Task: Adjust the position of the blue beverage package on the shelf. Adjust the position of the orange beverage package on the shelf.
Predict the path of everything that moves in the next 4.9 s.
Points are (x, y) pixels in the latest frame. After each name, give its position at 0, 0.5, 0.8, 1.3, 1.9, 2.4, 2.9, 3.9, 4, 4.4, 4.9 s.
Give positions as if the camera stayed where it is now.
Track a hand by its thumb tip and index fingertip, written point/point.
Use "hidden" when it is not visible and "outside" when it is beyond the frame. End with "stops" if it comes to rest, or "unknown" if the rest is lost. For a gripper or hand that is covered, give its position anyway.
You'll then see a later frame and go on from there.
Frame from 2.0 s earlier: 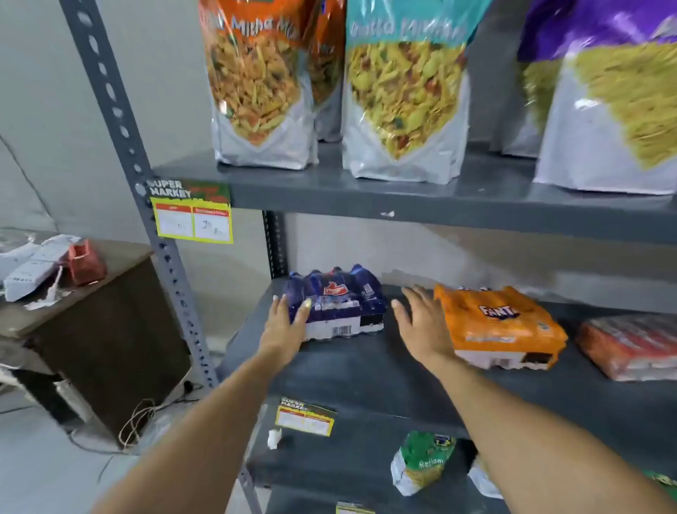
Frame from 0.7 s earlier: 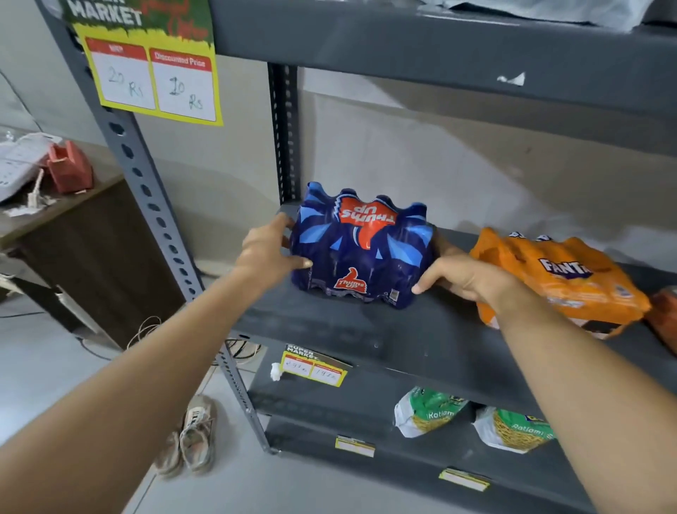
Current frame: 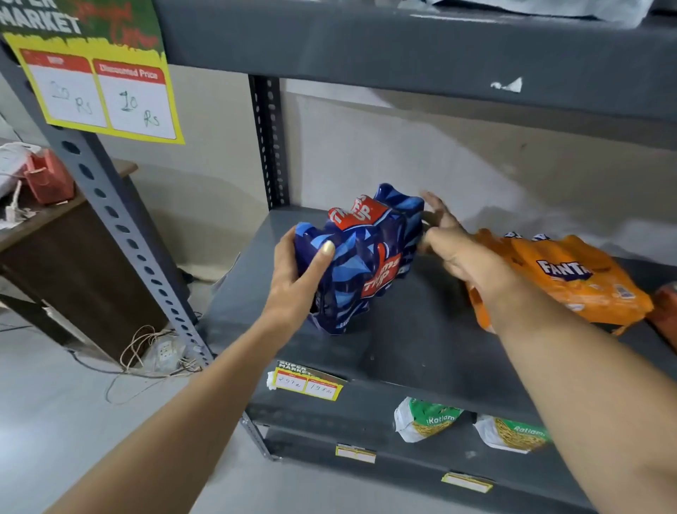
blue Thums Up bottle pack: (360, 258) (351, 256) (357, 273) (354, 287) (332, 286) (269, 280) stops
orange Fanta bottle pack: (561, 282) (561, 282) (561, 282) (561, 282) (561, 282) (555, 287) (576, 288) (583, 301) (583, 301) (620, 303) (585, 305)
left hand: (328, 247)/(316, 234) (299, 202)/(319, 228) (304, 219)/(325, 250) (300, 239)/(319, 268) (308, 238)/(321, 232) (554, 279)/(510, 276) (565, 328)/(514, 288) (569, 275)/(582, 281) (550, 262)/(552, 271) (671, 336)/(594, 269) (612, 326)/(537, 246)
right hand: (418, 253)/(411, 204) (383, 290)/(395, 244) (395, 310)/(409, 263) (405, 340)/(417, 285) (444, 314)/(445, 275) (620, 281)/(612, 299) (637, 343)/(649, 328) (670, 427)/(653, 360) outside/(652, 366) outside/(667, 242) outside/(645, 269)

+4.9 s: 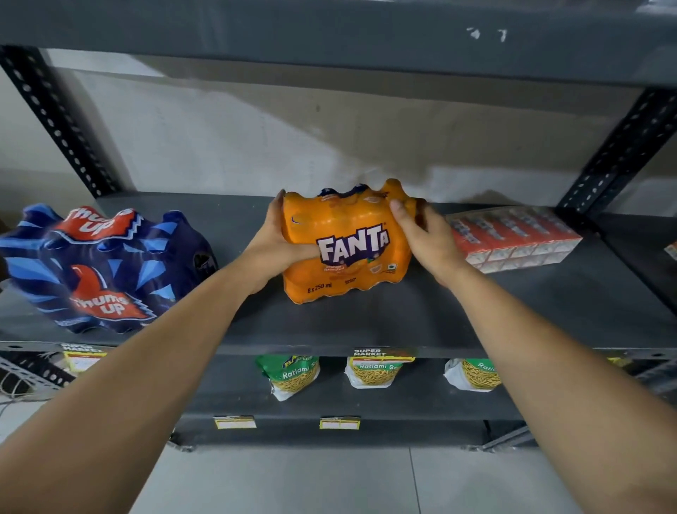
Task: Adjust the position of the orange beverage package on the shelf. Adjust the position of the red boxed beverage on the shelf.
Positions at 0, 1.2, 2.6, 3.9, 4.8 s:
orange Fanta bottle pack: (347, 244) (347, 282) stops
red Maaza carton pack: (510, 238) (510, 238) (480, 242) (484, 268) (500, 270)
left hand: (332, 255)/(297, 196) (308, 290)/(309, 236) (476, 239)/(461, 241) (537, 241)/(516, 247) (500, 244)/(479, 239)
right hand: (393, 203)/(393, 206) (399, 256)/(409, 256) (559, 233)/(555, 240) (574, 365)/(552, 323) (579, 235)/(578, 242)

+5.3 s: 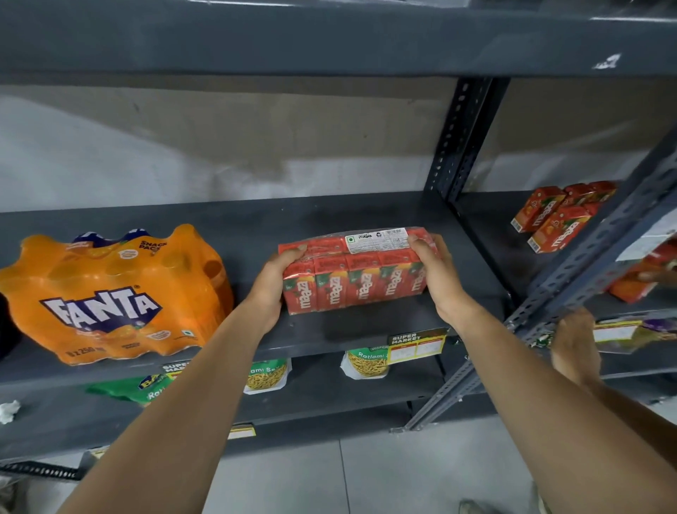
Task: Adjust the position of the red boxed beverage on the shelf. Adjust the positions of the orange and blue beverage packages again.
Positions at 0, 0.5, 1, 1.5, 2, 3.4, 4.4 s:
blue Thums Up bottle pack: (5, 329) (5, 329) (5, 329) (5, 329) (5, 329) (5, 329) (34, 295)
orange Fanta bottle pack: (116, 297) (116, 297) (116, 297) (116, 297) (116, 297) (129, 298) (88, 305)
red Maaza carton pack: (354, 271) (367, 285) (369, 291) (371, 292) (373, 292) (380, 291) (380, 291)
left hand: (304, 251)/(305, 257) (315, 264)/(316, 269) (314, 271)/(311, 273) unknown
right hand: (413, 237)/(412, 238) (427, 254)/(425, 255) (430, 262)/(425, 263) unknown

